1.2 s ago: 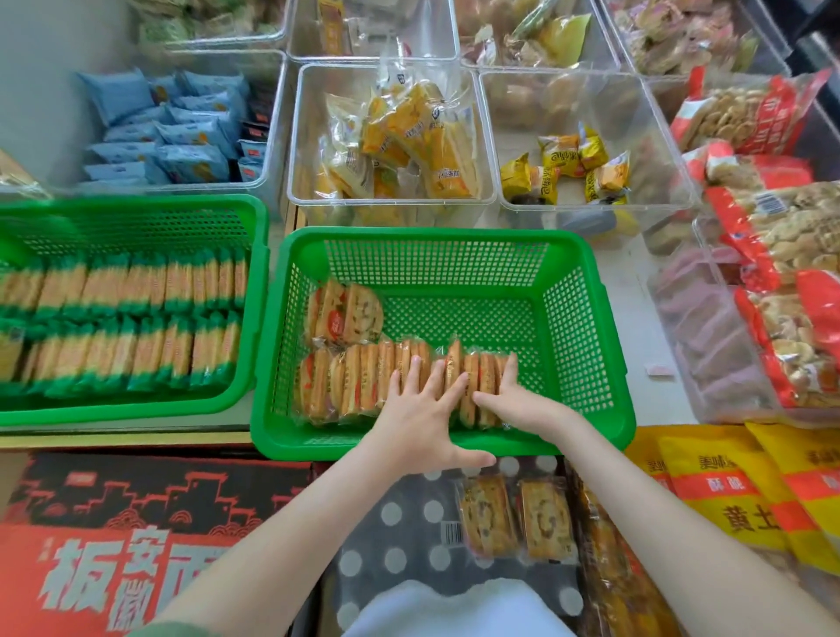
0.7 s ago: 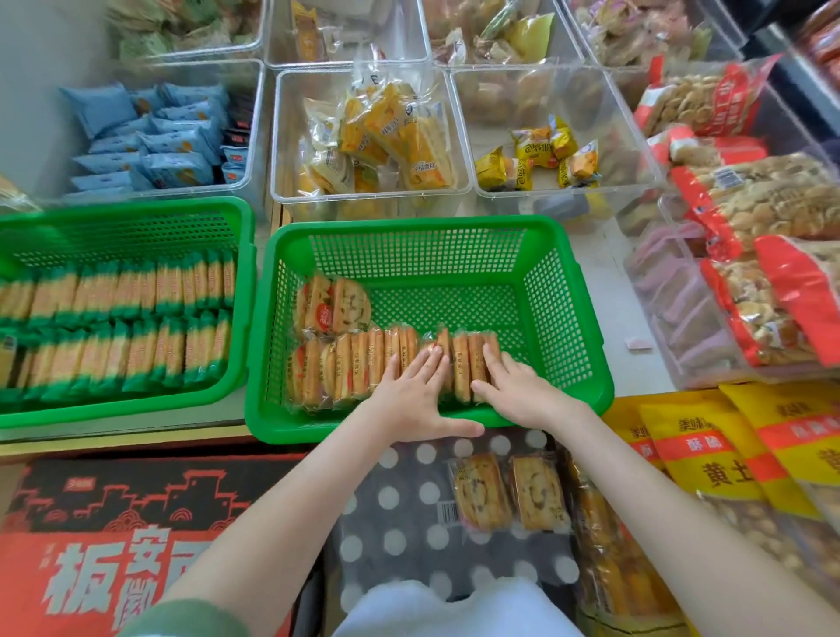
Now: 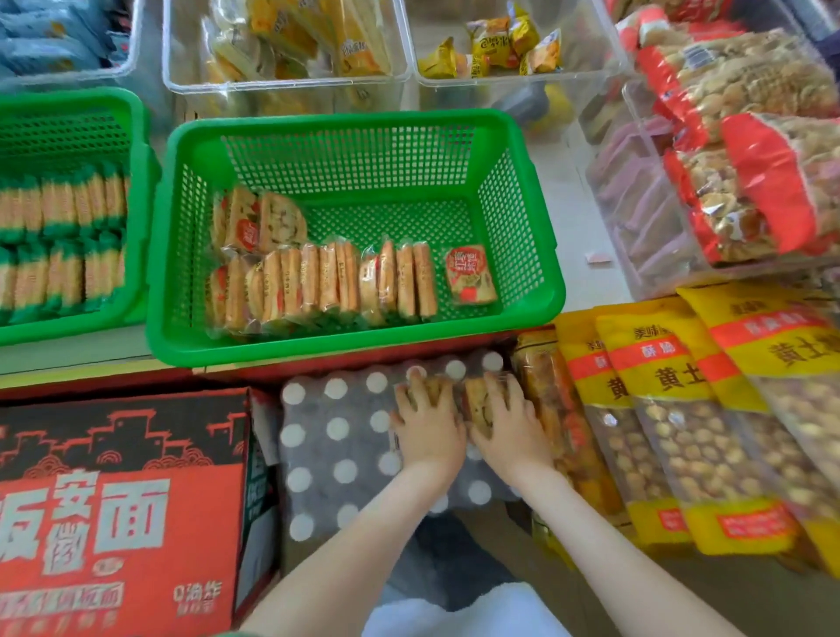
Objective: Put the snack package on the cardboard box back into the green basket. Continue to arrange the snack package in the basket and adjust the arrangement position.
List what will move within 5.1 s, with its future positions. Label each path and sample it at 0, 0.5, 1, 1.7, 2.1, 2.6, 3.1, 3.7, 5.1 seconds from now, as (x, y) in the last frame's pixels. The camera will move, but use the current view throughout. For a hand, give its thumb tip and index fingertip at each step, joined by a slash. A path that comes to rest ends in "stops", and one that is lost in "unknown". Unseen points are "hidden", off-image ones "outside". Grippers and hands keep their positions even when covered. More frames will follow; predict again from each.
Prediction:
red-label biscuit packet: (427, 398) (444, 417) (523, 285) (406, 180) (394, 208) (394, 208) (394, 208) (393, 220) (417, 189)
red-label biscuit packet: (483, 402) (475, 419) (546, 283) (413, 170) (415, 199) (415, 199) (410, 198) (413, 210) (441, 173)
red-label biscuit packet: (469, 274) (469, 274) (469, 274) (469, 274) (457, 262) (452, 279) (440, 279) stops
left hand: (456, 407)/(445, 376) (454, 407)/(438, 348) (490, 229)/(497, 238) (380, 238)/(369, 194) (412, 277)/(403, 228) (414, 266)/(414, 227) (428, 286)/(437, 243) stops
right hand: (470, 414)/(492, 369) (471, 423)/(481, 366) (471, 328)/(510, 230) (419, 211)/(427, 175) (462, 277)/(476, 236) (447, 265)/(453, 256) (434, 230)/(422, 187) (426, 253)/(411, 191) (447, 213)/(437, 193)

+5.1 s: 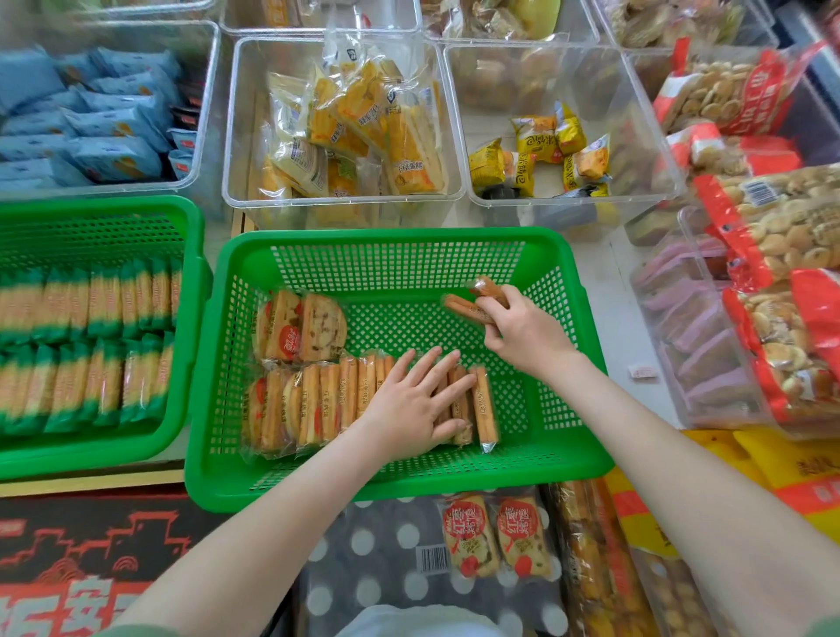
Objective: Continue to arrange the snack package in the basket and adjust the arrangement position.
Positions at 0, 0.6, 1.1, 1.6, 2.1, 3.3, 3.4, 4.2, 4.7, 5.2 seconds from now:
red-label biscuit packet: (465, 310) (503, 402) (502, 412) (500, 394) stops
red-label biscuit packet: (490, 293) (516, 388) (516, 402) (516, 392) stops
red-label biscuit packet: (521, 535) (521, 535) (521, 535) (515, 535) (523, 522) (537, 390) stops
red-label biscuit packet: (470, 535) (470, 535) (470, 535) (470, 535) (470, 535) (470, 535) (452, 531) (351, 323) (331, 323) (323, 321)
left hand: (468, 416)/(476, 366) (506, 402)/(494, 338) (492, 406)/(493, 351) (469, 476)/(447, 436) (436, 507)/(437, 451) (432, 462)/(401, 416) (415, 471)/(394, 442) (247, 383)/(209, 326) (263, 363)/(219, 304) (264, 367)/(237, 313)
right hand: (492, 330)/(482, 306) (502, 395)/(507, 333) (506, 418)/(515, 346) (513, 545)/(522, 507) (513, 555)/(541, 494) (499, 460)/(496, 433) (453, 562)/(451, 529) (308, 375)/(341, 298) (308, 332)/(316, 329) (307, 323)/(330, 302)

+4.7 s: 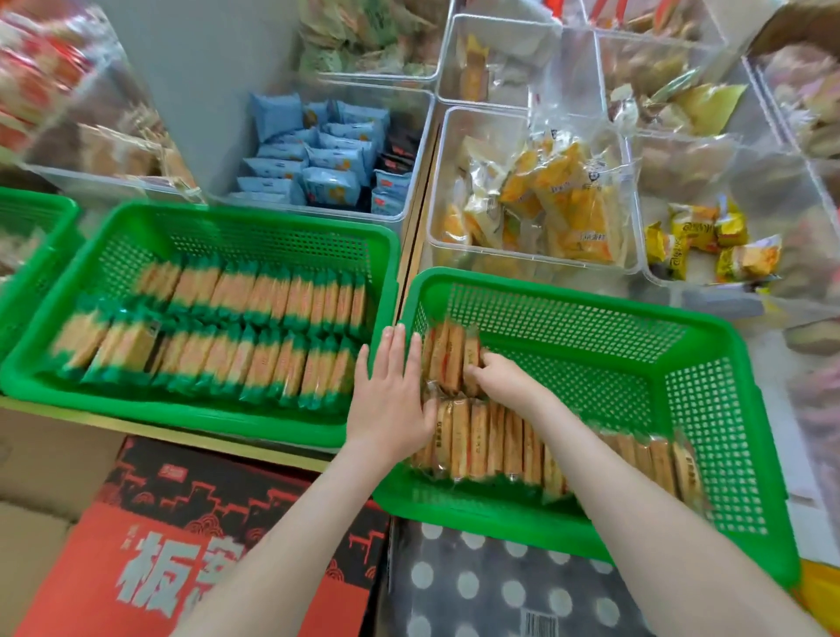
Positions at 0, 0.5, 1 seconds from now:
left hand: (436, 386)/(413, 326) (436, 390)/(420, 336) (429, 414)/(424, 388)
right hand: (464, 365)/(464, 363) (466, 358)/(482, 341) (451, 411)/(466, 375)

